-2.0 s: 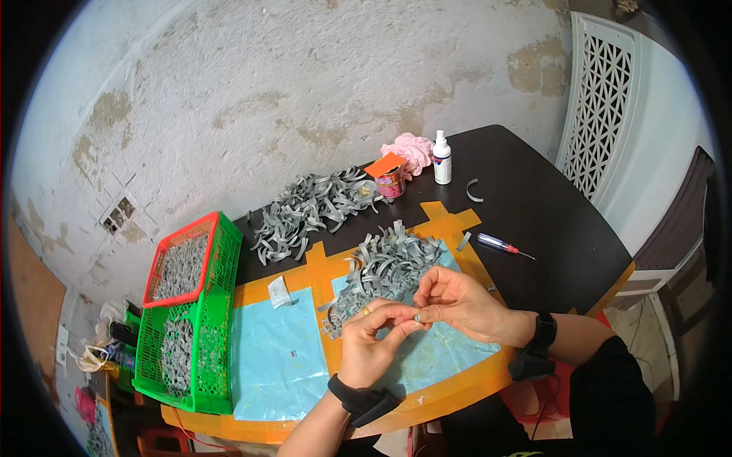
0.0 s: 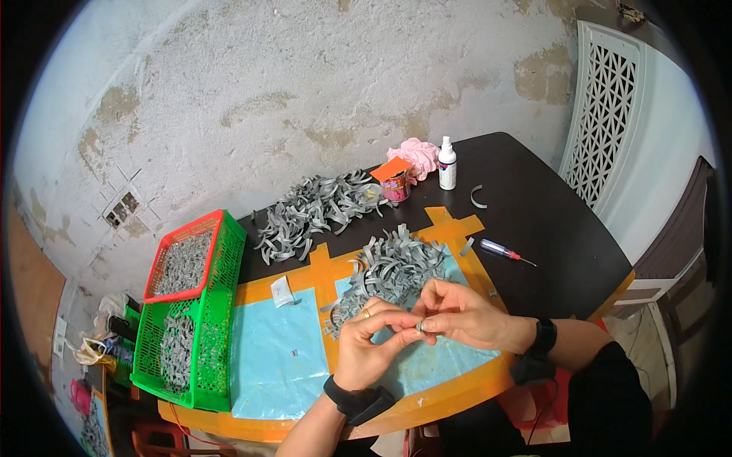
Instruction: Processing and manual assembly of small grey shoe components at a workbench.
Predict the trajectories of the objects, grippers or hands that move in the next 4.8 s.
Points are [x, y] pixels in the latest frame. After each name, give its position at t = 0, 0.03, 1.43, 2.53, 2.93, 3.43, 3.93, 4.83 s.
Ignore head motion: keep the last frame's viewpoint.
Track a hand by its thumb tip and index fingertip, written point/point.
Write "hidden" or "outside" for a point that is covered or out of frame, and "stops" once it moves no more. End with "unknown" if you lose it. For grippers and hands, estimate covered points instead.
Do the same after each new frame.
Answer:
small grey strap piece with buckle: [420, 327] [420, 327] [416, 322] [410, 317] [413, 312] [413, 321] [271, 283] hidden
left hand: [422, 335]/[419, 321] [422, 335]/[420, 321] [408, 329]/[409, 323] [409, 326]/[399, 310] [408, 322]/[400, 293] [409, 324]/[407, 311] [265, 288]/[267, 277] [420, 322]/[409, 308]
right hand: [431, 323]/[438, 309] [431, 323]/[438, 309] [425, 322]/[427, 307] [420, 317]/[418, 315] [426, 311]/[422, 309] [424, 320]/[421, 320] [446, 259]/[444, 257] [437, 280]/[437, 277]

